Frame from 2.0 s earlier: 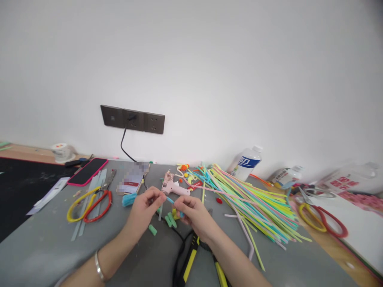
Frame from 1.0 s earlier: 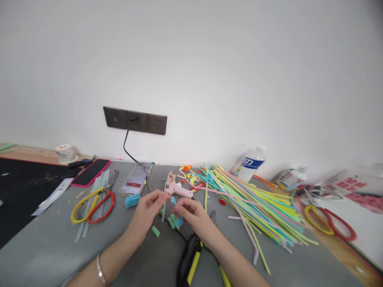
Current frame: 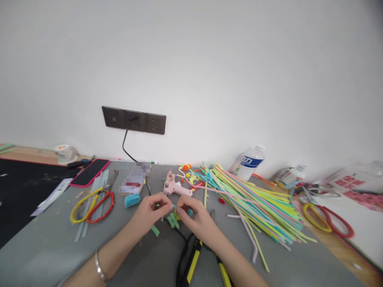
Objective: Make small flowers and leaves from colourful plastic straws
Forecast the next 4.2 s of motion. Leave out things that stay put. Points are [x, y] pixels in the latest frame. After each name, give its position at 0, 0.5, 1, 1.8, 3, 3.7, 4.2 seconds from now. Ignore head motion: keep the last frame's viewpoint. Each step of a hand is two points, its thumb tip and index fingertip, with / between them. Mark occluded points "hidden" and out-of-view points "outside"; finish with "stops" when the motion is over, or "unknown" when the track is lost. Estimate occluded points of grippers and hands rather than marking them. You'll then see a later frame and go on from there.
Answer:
left hand: [175, 204]/[171, 212] [172, 198]/[171, 209] [176, 210]/[173, 218] [172, 199]/[166, 214] [175, 201]/[174, 202] [173, 200]/[171, 205] [171, 197]/[170, 201]
right hand: [177, 207]/[180, 217] [172, 207]/[177, 216] [175, 210]/[183, 221] [174, 205]/[175, 217] [179, 202]/[181, 202] [185, 195]/[188, 202] [185, 196]/[188, 203]

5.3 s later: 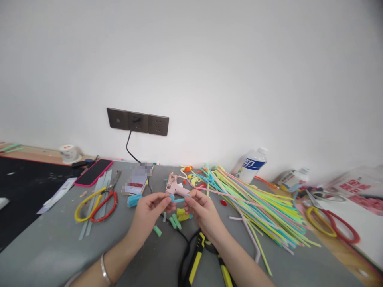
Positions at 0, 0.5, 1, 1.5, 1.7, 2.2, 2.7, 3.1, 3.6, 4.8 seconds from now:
blue pipe cleaner with curled ends: [179, 200] [177, 198] [179, 201] [179, 201] [180, 202] [180, 203] [192, 182] [194, 176] [187, 190] [192, 182]
yellow pipe-cleaner roll with blue cap: [184, 214] [184, 214] [184, 214] [184, 214] [184, 214] [184, 214] [185, 213] [188, 207] [180, 194] [186, 208]
left hand: [173, 198]/[172, 198] [172, 195]/[170, 199] [170, 200]/[171, 202] [172, 203]/[174, 197] [171, 204]/[174, 200] [172, 206]/[176, 203] [181, 215]/[182, 208] [183, 211]/[183, 207] [179, 200]/[179, 195] [182, 211]/[181, 204]
right hand: [186, 197]/[189, 202] [188, 195]/[187, 201] [187, 196]/[190, 206] [189, 195]/[191, 202] [188, 195]/[191, 204] [187, 195]/[189, 202] [199, 185]/[199, 187] [201, 183]/[202, 184] [193, 189]/[193, 191] [199, 184]/[200, 188]

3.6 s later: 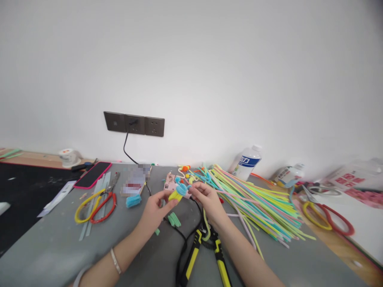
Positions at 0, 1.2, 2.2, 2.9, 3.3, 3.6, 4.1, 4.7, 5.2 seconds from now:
blue pipe cleaner with curled ends: [184, 189] [189, 181] [177, 204] [178, 206] [181, 213] [180, 241] [179, 249] [171, 252] [160, 266]
yellow pipe-cleaner roll with blue cap: [178, 193] [184, 207] [182, 210] stops
left hand: [177, 199]/[177, 195] [180, 210]/[179, 203] [171, 202]/[171, 202] [172, 208]/[173, 209] [174, 212]/[174, 214] [176, 236]/[175, 234] [177, 242]/[176, 243] [174, 240]/[171, 244] [174, 231]/[169, 234]
right hand: [190, 187]/[190, 190] [195, 182]/[197, 187] [181, 199]/[184, 202] [181, 198]/[187, 204] [184, 197]/[186, 202] [212, 184]/[209, 184] [211, 188]/[209, 190] [212, 184]/[211, 186] [194, 181]/[192, 180]

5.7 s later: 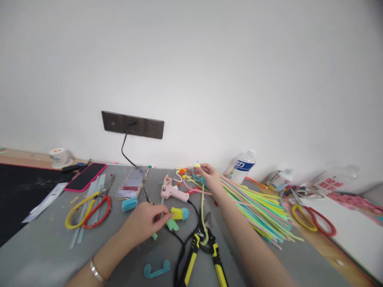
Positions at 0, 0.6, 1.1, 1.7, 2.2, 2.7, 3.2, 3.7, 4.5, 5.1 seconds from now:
small coiled yellow pipe cleaner: [197, 166] [197, 174] [193, 176] [189, 178] [199, 171] [191, 170] [184, 177] [163, 207] [173, 209] [171, 203]
left hand: [170, 214]/[167, 221] [169, 208]/[170, 208] [168, 206]/[170, 207] [167, 206]/[169, 209] [165, 203]/[168, 207] [166, 204]/[168, 208] [166, 203]/[167, 206] [163, 206]/[166, 206] [165, 209]/[167, 206] [163, 203]/[166, 201]
right hand: [196, 167]/[195, 168] [198, 175]/[196, 176] [202, 177]/[199, 174] [190, 179]/[193, 180] [196, 173]/[198, 172] [188, 170]/[191, 175] [184, 178]/[184, 179] [168, 206]/[172, 207] [176, 187]/[174, 191] [198, 164]/[197, 168]

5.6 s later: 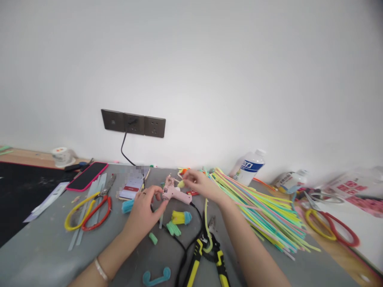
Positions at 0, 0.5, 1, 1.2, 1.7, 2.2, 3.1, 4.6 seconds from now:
short straight yellow pipe cleaner: hidden hidden hidden hidden hidden hidden [210, 172] [183, 201]
left hand: [164, 200]/[163, 196] [161, 200]/[163, 198] [160, 200]/[163, 197] [160, 199]/[162, 197] [160, 199]/[163, 197] [160, 199]/[162, 198] [160, 199]/[163, 198] [170, 213]/[172, 219]
right hand: [184, 183]/[184, 184] [197, 179]/[194, 179] [197, 182]/[195, 184] [200, 175]/[197, 175] [199, 182]/[195, 184] [197, 178]/[195, 180] [214, 157]/[215, 155] [192, 181]/[193, 184]

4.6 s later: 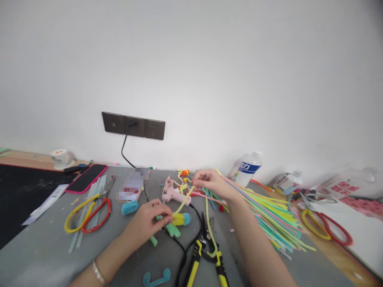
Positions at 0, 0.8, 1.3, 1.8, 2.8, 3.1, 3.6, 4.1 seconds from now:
short straight yellow pipe cleaner: [183, 203] [201, 238] [201, 233] stops
long hooked yellow-green pipe cleaner: [208, 218] [208, 218] [211, 214] [216, 222] stops
left hand: [170, 214]/[172, 220] [174, 223]/[178, 226] stops
right hand: [191, 183]/[193, 186] [197, 181]/[199, 182] [202, 174]/[201, 178] [198, 183]/[197, 186] [199, 180]/[198, 182] [201, 174]/[201, 171] [220, 194]/[208, 186] [220, 186]/[218, 186]

